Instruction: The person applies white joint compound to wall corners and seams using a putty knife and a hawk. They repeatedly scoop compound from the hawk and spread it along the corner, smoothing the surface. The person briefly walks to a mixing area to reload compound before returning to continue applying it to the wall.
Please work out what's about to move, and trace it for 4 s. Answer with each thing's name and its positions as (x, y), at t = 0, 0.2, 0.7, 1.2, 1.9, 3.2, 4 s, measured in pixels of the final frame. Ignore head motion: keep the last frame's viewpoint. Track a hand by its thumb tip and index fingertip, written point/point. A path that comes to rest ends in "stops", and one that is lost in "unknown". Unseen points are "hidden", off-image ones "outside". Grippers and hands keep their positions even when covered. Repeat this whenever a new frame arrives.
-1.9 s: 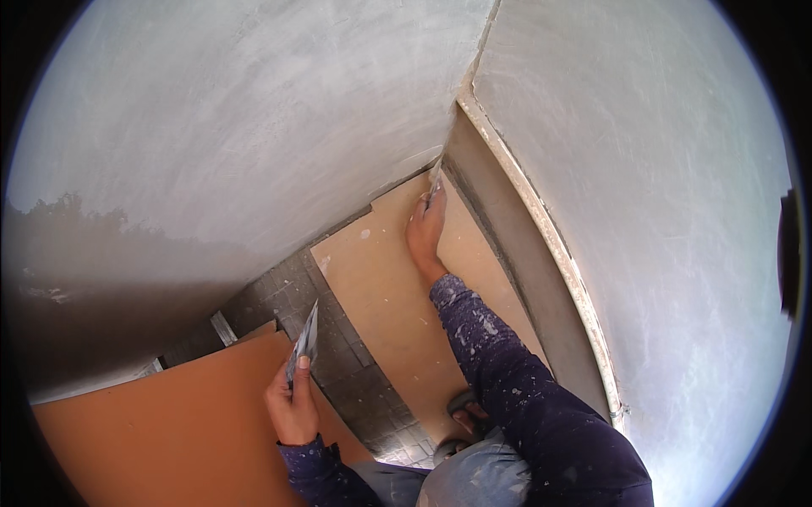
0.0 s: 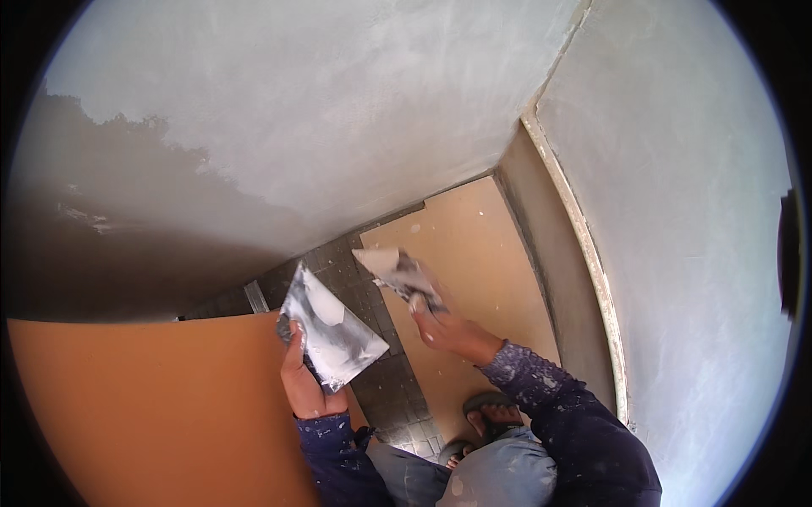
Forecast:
small metal putty scraper: (400, 276) (379, 363) (491, 190) (487, 168) (309, 244) (416, 376) (480, 157)
wide metal plate (hawk): (327, 330) (322, 328) (302, 332) (305, 334) (302, 335) (354, 385) (366, 462)
left hand: (290, 328)/(297, 309) (310, 335)/(328, 310) (275, 332)/(286, 322) (277, 336)/(287, 317) (272, 340)/(283, 321) (330, 390)/(345, 356) (321, 463)/(336, 451)
right hand: (387, 291)/(375, 270) (406, 365)/(361, 372) (485, 201)/(494, 181) (473, 178)/(491, 163) (298, 249)/(321, 230) (443, 388)/(406, 422) (463, 170)/(483, 154)

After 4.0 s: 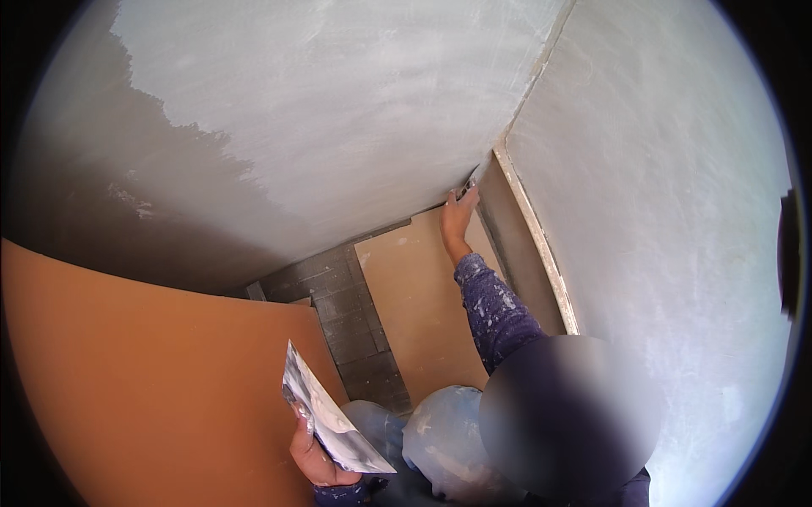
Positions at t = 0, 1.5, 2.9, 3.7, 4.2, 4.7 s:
small metal putty scraper: (467, 183) (405, 301) (416, 342) (464, 354) (468, 340) (501, 347)
wide metal plate (hawk): (327, 416) (335, 353) (254, 345) (324, 363) (334, 360) (322, 403)
left hand: (287, 410)/(303, 400) (306, 345)/(323, 324) (247, 349)/(268, 306) (293, 363)/(300, 344) (307, 359)/(317, 328) (286, 432)/(263, 382)
right hand: (451, 192)/(470, 180) (426, 328)/(391, 305) (417, 358)/(411, 329) (464, 362)/(464, 346) (468, 338)/(472, 320) (519, 366)/(475, 380)

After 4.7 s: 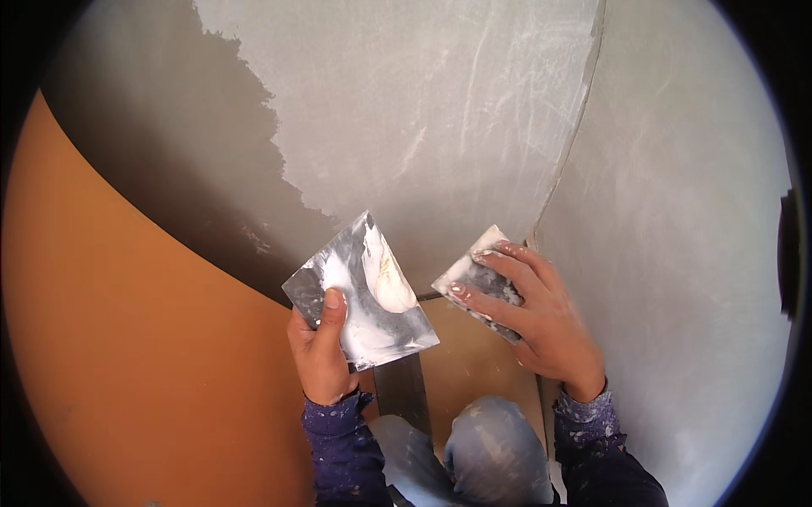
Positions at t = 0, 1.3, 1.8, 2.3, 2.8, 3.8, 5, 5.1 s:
small metal putty scraper: (483, 283) (527, 274) (528, 279) (528, 261) (543, 129) (484, 354) (479, 231) (468, 205)
wide metal plate (hawk): (362, 294) (345, 437) (316, 506) (322, 496) (301, 491) (324, 420) (305, 334) (295, 330)
left hand: (332, 297)/(331, 274) (325, 430)/(316, 418) outside/(276, 483) (288, 497)/(286, 475) (265, 473)/(267, 454) (304, 401)/(328, 404) (291, 324)/(314, 322) (282, 314)/(308, 315)
right hand: (505, 319)/(461, 291) (540, 270)/(532, 265) (541, 273)/(535, 271) (547, 252)/(541, 251) (568, 108)/(557, 111) (486, 351)/(485, 351) (491, 223)/(492, 229) (482, 190)/(483, 198)

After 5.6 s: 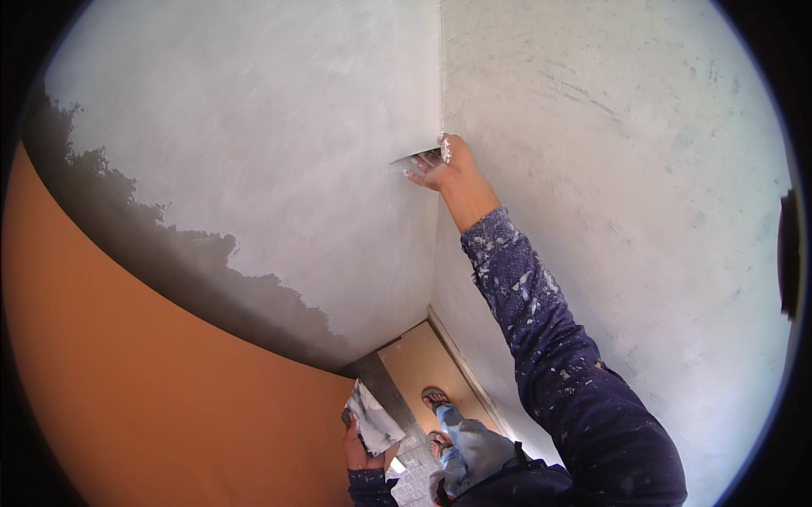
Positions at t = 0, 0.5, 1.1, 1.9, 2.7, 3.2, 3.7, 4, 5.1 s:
small metal putty scraper: (419, 161) (421, 372) (459, 303) (426, 323) (427, 316) (428, 316) (431, 327) (431, 324) (415, 300)
wide metal plate (hawk): (372, 418) (387, 369) (395, 369) (396, 445) (414, 459) (417, 457) (418, 472) (424, 472) (388, 438)
left hand: (351, 415)/(361, 401) (378, 379)/(388, 355) (384, 374)/(361, 353) (391, 446)/(371, 443) (404, 461)/(394, 458) (407, 456)/(399, 457) (425, 481)/(401, 475) (436, 488)/(412, 478) (388, 441)/(369, 436)
right hand: (437, 136)/(427, 142) (452, 390)/(423, 401) (494, 329)/(452, 335) (435, 318)/(431, 317) (434, 312)/(429, 311) (433, 312)/(429, 310) (436, 324)/(430, 321) (436, 322)/(431, 318) (423, 292)/(422, 292)

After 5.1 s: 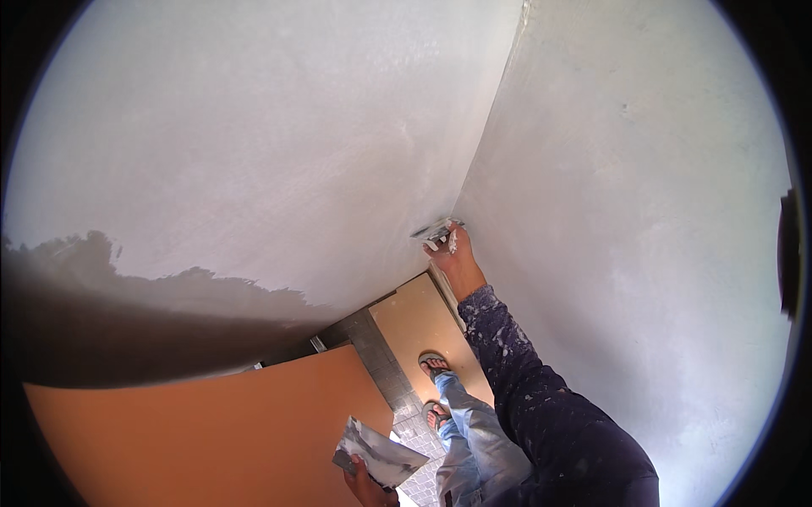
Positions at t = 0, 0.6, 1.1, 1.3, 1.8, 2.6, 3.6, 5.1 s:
small metal putty scraper: (436, 231) (416, 186) (494, 76) outside outside (373, 424) (378, 384) outside
wide metal plate (hawk): (377, 454) (333, 458) (306, 449) (299, 441) (249, 484) (267, 498) outside outside
left hand: (377, 461)/(349, 447) (312, 453)/(310, 433) (292, 443)/(297, 419) (280, 440)/(288, 413) (226, 479)/(243, 472) (244, 481)/(262, 485) outside outside
right hand: (450, 220)/(448, 220) (434, 157)/(431, 159) (550, 48)/(515, 35) outside/(364, 481) outside (376, 434)/(365, 420) (379, 389)/(374, 384) outside

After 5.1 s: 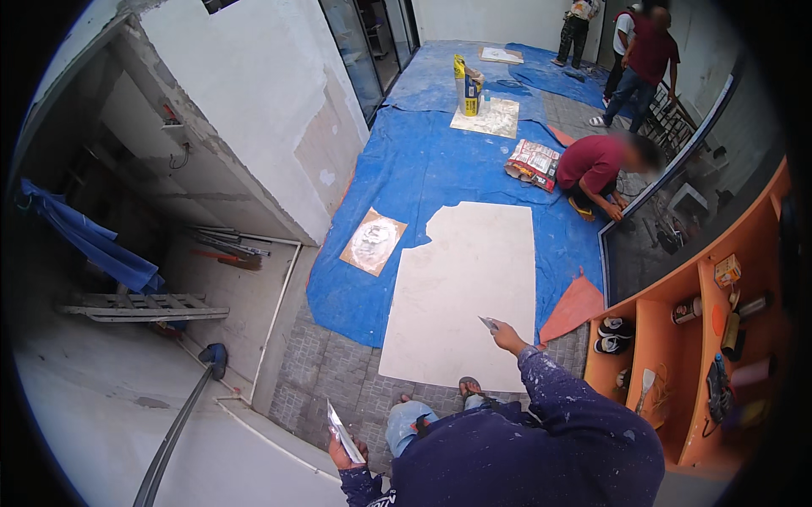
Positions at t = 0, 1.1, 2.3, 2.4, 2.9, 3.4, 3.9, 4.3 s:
small metal putty scraper: (490, 324) (409, 279) (335, 197) (337, 202) (357, 249) (355, 235) (358, 246) (360, 252)
wide metal plate (hawk): (343, 433) (263, 272) (261, 222) (263, 223) (296, 249) (304, 251) (306, 253) (308, 244)
left hand: (324, 431)/(341, 433) (251, 265)/(260, 267) (258, 214)/(263, 216) (259, 216)/(265, 219) (293, 246)/(299, 243) (300, 248)/(305, 248) (301, 249)/(306, 250) (305, 239)/(311, 240)
right hand: (491, 329)/(487, 320) (407, 280)/(408, 277) (335, 195)/(341, 193) (336, 203)/(342, 200) (357, 252)/(357, 247) (354, 244)/(355, 238) (358, 247)/(358, 243) (359, 255)/(358, 252)

